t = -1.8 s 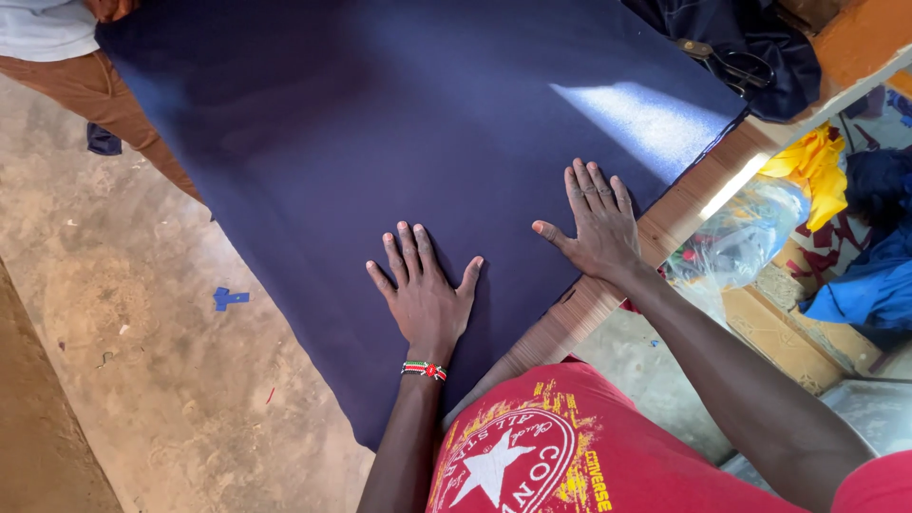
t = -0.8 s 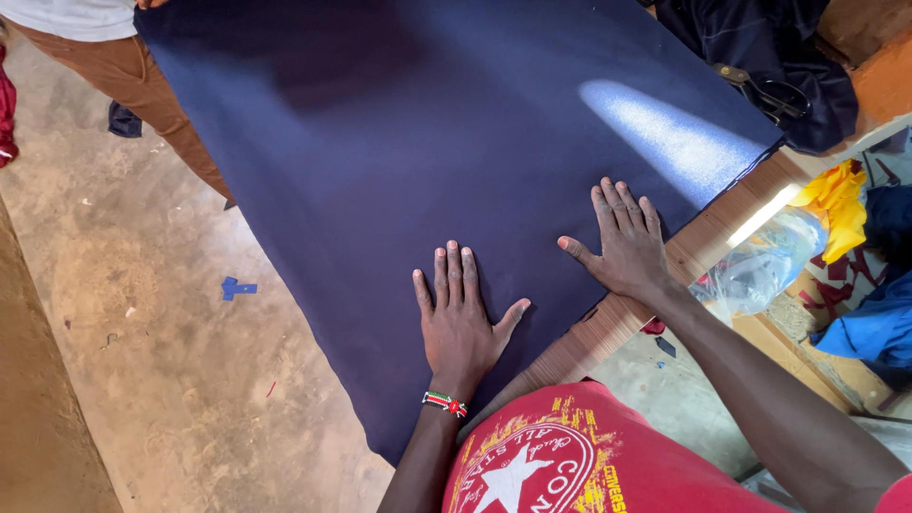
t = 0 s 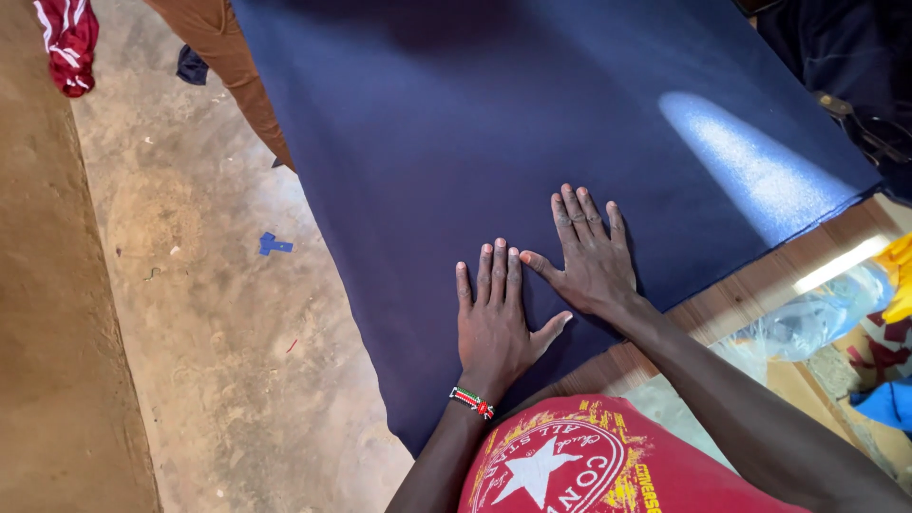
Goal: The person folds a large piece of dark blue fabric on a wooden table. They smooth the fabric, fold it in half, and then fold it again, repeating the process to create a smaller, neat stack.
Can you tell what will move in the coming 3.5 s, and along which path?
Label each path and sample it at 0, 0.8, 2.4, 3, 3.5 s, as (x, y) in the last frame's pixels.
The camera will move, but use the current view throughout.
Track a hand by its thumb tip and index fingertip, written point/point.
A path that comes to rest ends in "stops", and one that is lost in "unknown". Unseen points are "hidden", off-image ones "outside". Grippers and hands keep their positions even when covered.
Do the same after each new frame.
left hand: (572, 315)/(515, 251) (502, 255)/(433, 210) (522, 265)/(460, 229) (505, 290)/(454, 248) (432, 416)/(408, 363)
right hand: (523, 258)/(555, 197) (527, 258)/(554, 194) (526, 255)/(558, 197) (524, 253)/(553, 195) (457, 276)/(490, 231)

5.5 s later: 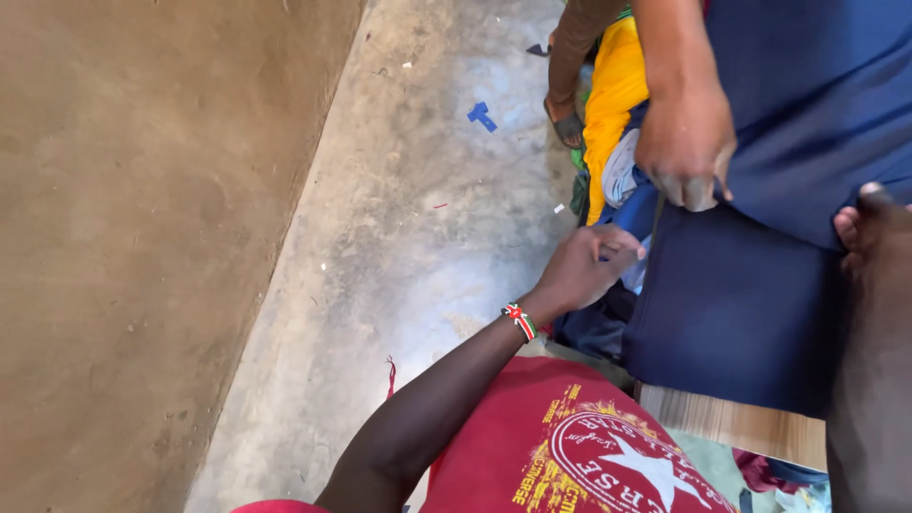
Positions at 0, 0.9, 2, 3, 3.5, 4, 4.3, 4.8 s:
dark blue fabric sheet: (819, 121) outside (902, 92) (494, 59) (315, 24) (406, 30) (451, 61) (508, 75)
left hand: (642, 250)/(644, 256) (696, 145)/(670, 140) (573, 152)/(567, 151) (195, 160)/(207, 182) (157, 215)/(178, 256) (395, 214)/(378, 220) (503, 219)/(478, 248) (519, 242)/(473, 271)
right hand: outside/(863, 178) (868, 295)/(878, 281) outside (696, 237)/(707, 230) (542, 269)/(544, 262) (552, 255)/(555, 246) (505, 209)/(508, 209) (536, 222)/(532, 229)

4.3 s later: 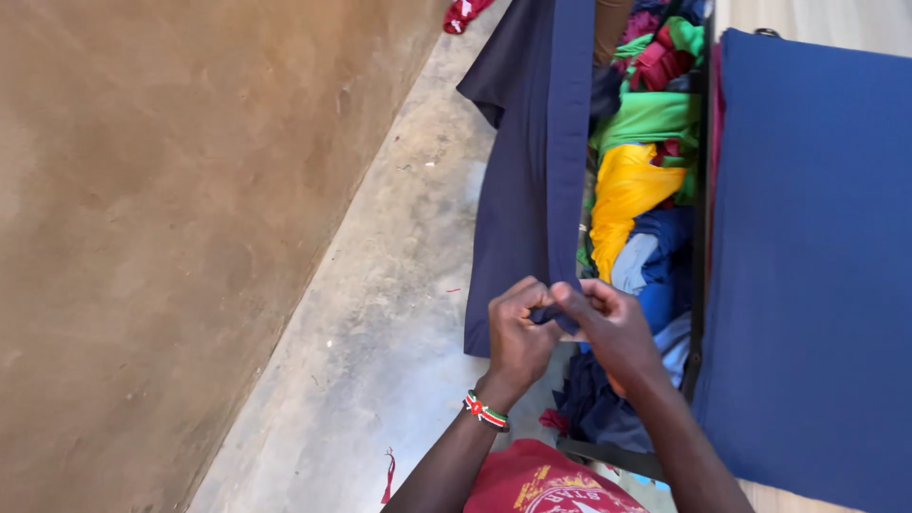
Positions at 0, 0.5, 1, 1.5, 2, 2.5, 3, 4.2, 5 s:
dark blue fabric sheet: (530, 171) (571, 185) (587, 222) (571, 221) (580, 203) (564, 193) (570, 195) stops
left hand: (570, 298)/(548, 321) (579, 320)/(538, 343) (479, 322)/(480, 319) (349, 305)/(345, 302) (385, 311)/(379, 304) (577, 339)/(576, 339) (573, 339)/(574, 338) (567, 340)/(567, 349) (544, 358)/(551, 362)
right hand: (562, 291)/(561, 293) (586, 306)/(580, 312) (668, 354)/(664, 362) (817, 342)/(834, 354) (791, 333)/(803, 337) (587, 359)/(591, 354) (582, 360)/(582, 342) (575, 358)/(573, 344) (555, 377)/(556, 374)

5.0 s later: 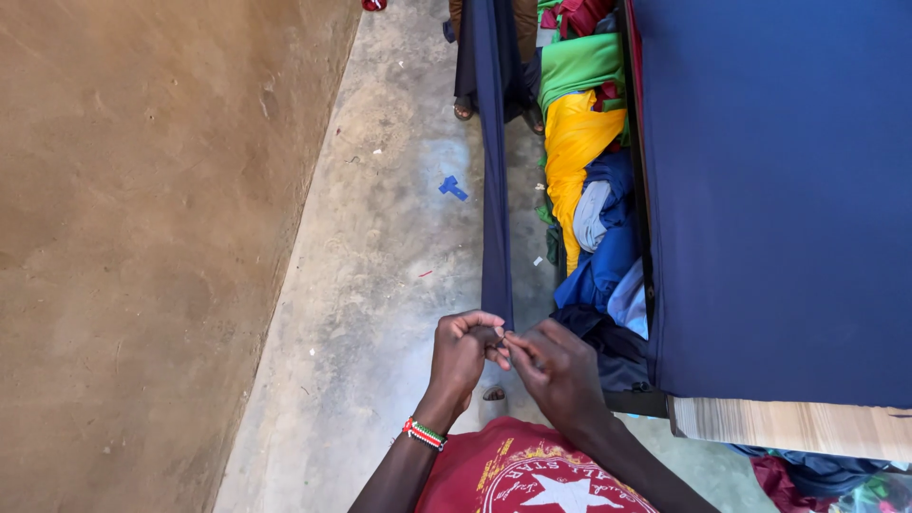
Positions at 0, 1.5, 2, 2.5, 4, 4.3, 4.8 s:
dark blue fabric sheet: (494, 164) (320, 49) (461, 41) (695, 74) (899, 188) (900, 194) (888, 212)
right hand: (510, 345)/(509, 342) (476, 217)/(460, 222) (737, 203)/(727, 216) outside outside outside outside

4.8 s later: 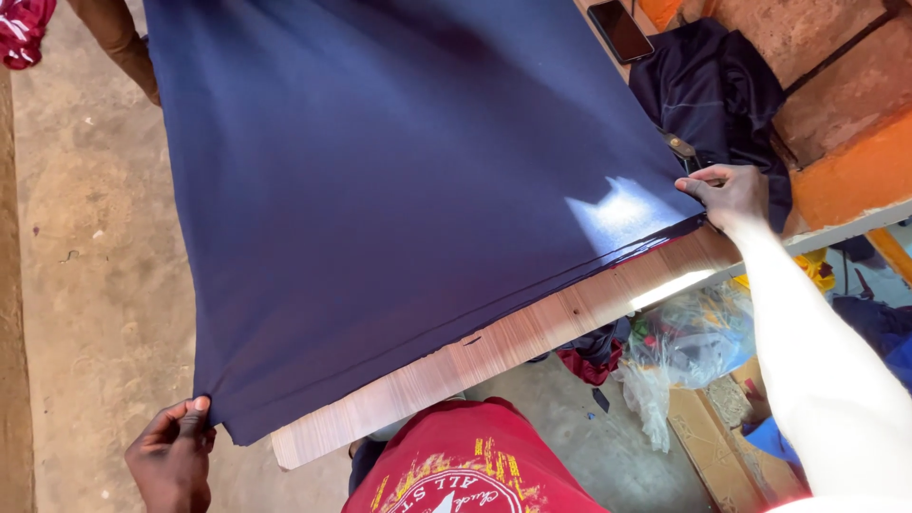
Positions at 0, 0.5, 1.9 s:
dark blue fabric sheet: (406, 171) (407, 182) (428, 191)
left hand: (201, 399)/(202, 403) (202, 405)/(204, 413) (217, 418)/(220, 421)
right hand: (675, 180)/(687, 180) (679, 189)/(690, 188) (690, 197)/(700, 197)

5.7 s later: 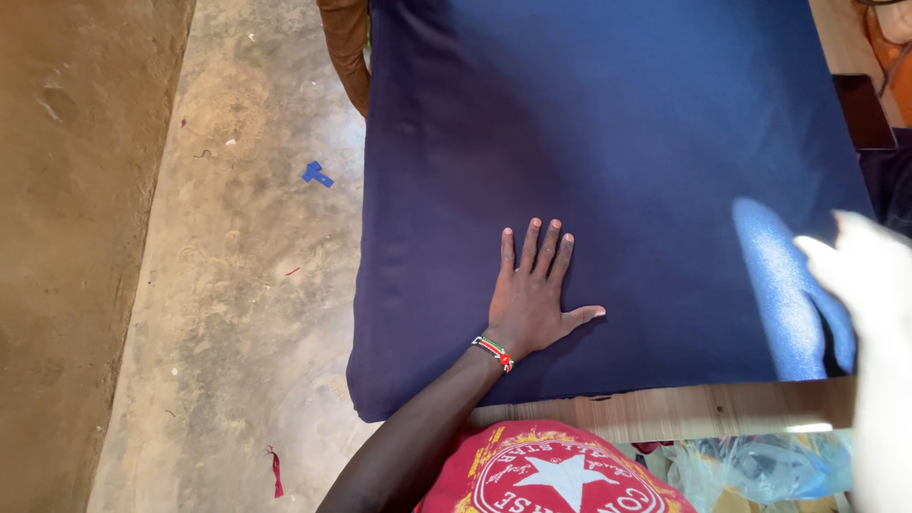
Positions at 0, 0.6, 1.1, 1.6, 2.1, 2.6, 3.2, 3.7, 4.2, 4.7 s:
left hand: (606, 313)/(569, 237) (605, 311)/(570, 234) (609, 311)/(573, 234) (603, 314)/(570, 237) (570, 287)/(542, 227) (463, 272)/(420, 208) stops

